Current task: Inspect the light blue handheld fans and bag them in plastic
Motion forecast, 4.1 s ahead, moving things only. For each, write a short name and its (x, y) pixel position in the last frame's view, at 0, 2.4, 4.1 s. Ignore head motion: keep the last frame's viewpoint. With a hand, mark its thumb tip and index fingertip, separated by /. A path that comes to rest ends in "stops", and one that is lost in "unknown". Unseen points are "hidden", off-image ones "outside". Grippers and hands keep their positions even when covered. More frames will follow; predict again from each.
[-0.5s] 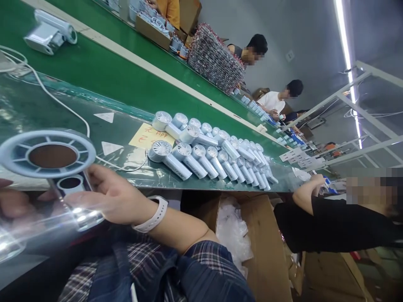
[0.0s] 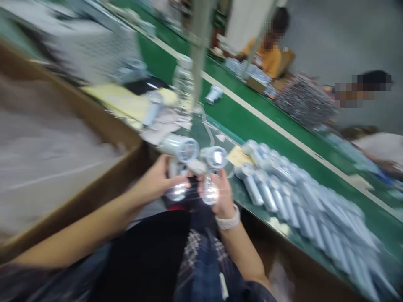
light blue handheld fan: (179, 159) (112, 141) hidden
light blue handheld fan: (213, 169) (243, 159) (224, 139)
light blue handheld fan: (152, 107) (152, 107) (126, 92)
left hand: (193, 176)/(181, 161) (73, 184)/(84, 119) (134, 99)/(136, 102)
right hand: (209, 175)/(205, 173) (243, 182)/(257, 156) unknown

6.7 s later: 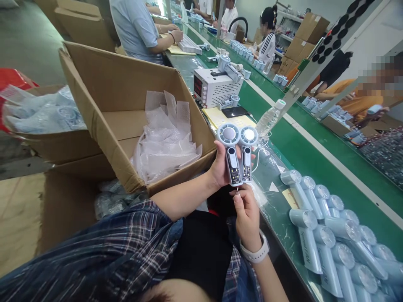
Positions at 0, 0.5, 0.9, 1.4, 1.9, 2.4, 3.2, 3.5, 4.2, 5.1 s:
light blue handheld fan: (230, 149) (234, 164) (230, 158) (263, 190) (245, 173) (246, 174) (243, 172) (242, 173) (246, 180) (244, 180)
light blue handheld fan: (247, 149) (253, 157) (249, 155) (279, 173) (271, 193) (270, 192) (263, 192) (263, 193) (264, 196) (267, 201)
white charging cable: (257, 164) (256, 165) (256, 165) (258, 177) (260, 189) stops
left hand: (219, 140)/(238, 160) (217, 163)/(242, 174) (216, 152)/(241, 163) (252, 193)/(259, 181) (249, 193)/(248, 178) (247, 196)/(247, 182) (247, 187)/(243, 178) (247, 186)/(243, 177) (243, 179)/(240, 175) (243, 184)/(247, 182)
right hand: (239, 192)/(233, 199) (247, 191)/(241, 204) (247, 190)/(240, 198) (260, 197)/(264, 181) (262, 205)/(261, 193) (260, 204)/(259, 191) (256, 200)/(255, 194) (255, 199)/(254, 194) (274, 197)/(255, 190) (277, 201)/(263, 195)

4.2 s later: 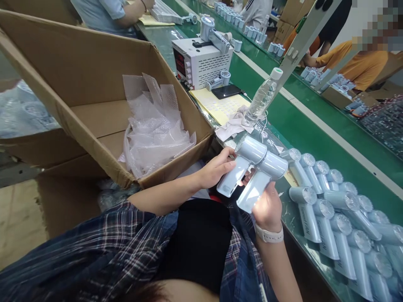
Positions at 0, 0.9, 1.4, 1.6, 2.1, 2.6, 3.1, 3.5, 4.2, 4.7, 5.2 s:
light blue handheld fan: (242, 164) (240, 163) (248, 169) (245, 169) (236, 148) (221, 113) (248, 134) (249, 136) (279, 149) (273, 153) (270, 152)
light blue handheld fan: (263, 178) (266, 183) (268, 182) (267, 182) (270, 215) (365, 197) (264, 158) (281, 154) hidden hidden (289, 155)
left hand: (239, 163)/(237, 159) (240, 168)/(244, 165) (243, 179)/(242, 166) (242, 170)/(239, 166) unknown
right hand: (273, 178)/(253, 173) (276, 182)/(261, 177) (273, 178)/(267, 171) (275, 183)/(266, 174) (263, 218)/(277, 197) (329, 201)/(386, 188) (266, 167)/(275, 155) (280, 162)/(281, 154) (272, 155)/(270, 155) (266, 156)/(266, 158) (264, 155)/(264, 159)

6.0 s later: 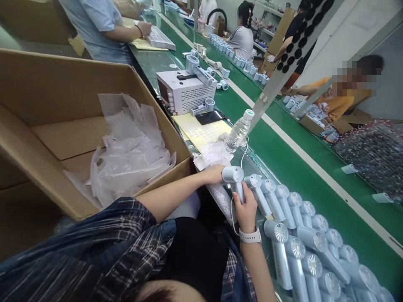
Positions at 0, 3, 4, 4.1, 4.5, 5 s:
light blue handheld fan: (236, 180) (321, 194) stops
light blue handheld fan: (259, 191) (258, 188) (263, 194) (263, 197) (263, 200) (267, 201)
clear plastic bag: (214, 159) (321, 194) stops
clear plastic bag: hidden hidden (223, 172) (222, 171) (215, 153) (223, 181)
right hand: (235, 191)/(238, 182) (261, 202)/(262, 201) (262, 203)/(264, 201) (262, 206)/(264, 203) (263, 211)/(264, 207) (268, 215)/(267, 210)

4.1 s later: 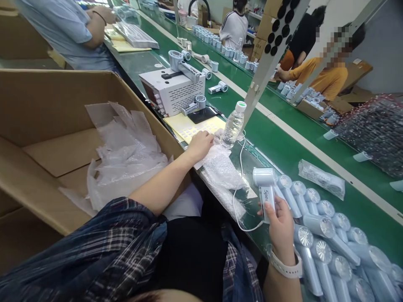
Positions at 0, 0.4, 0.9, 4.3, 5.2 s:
light blue handheld fan: (266, 190) (267, 193) (271, 194) hidden (339, 204)
light blue handheld fan: (306, 252) (306, 252) (306, 252) hidden (283, 233)
clear plastic bag: (222, 169) (213, 150) (223, 178) hidden (339, 204)
clear plastic bag: hidden hidden hidden (146, 125) (240, 185)
left hand: (213, 145)/(212, 145) (204, 130)/(203, 130) (243, 196)/(244, 193) (142, 109)/(136, 108) (250, 193)/(256, 186)
right hand: (265, 199)/(267, 196) (267, 204)/(268, 200) (272, 208)/(271, 203) unknown

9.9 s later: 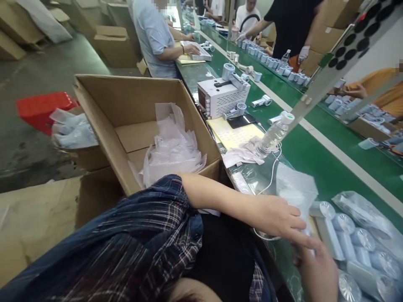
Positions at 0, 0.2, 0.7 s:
clear plastic bag: (296, 191) (281, 177) hidden
left hand: (295, 227)/(309, 249) (306, 236)/(319, 253) (210, 150)/(207, 151)

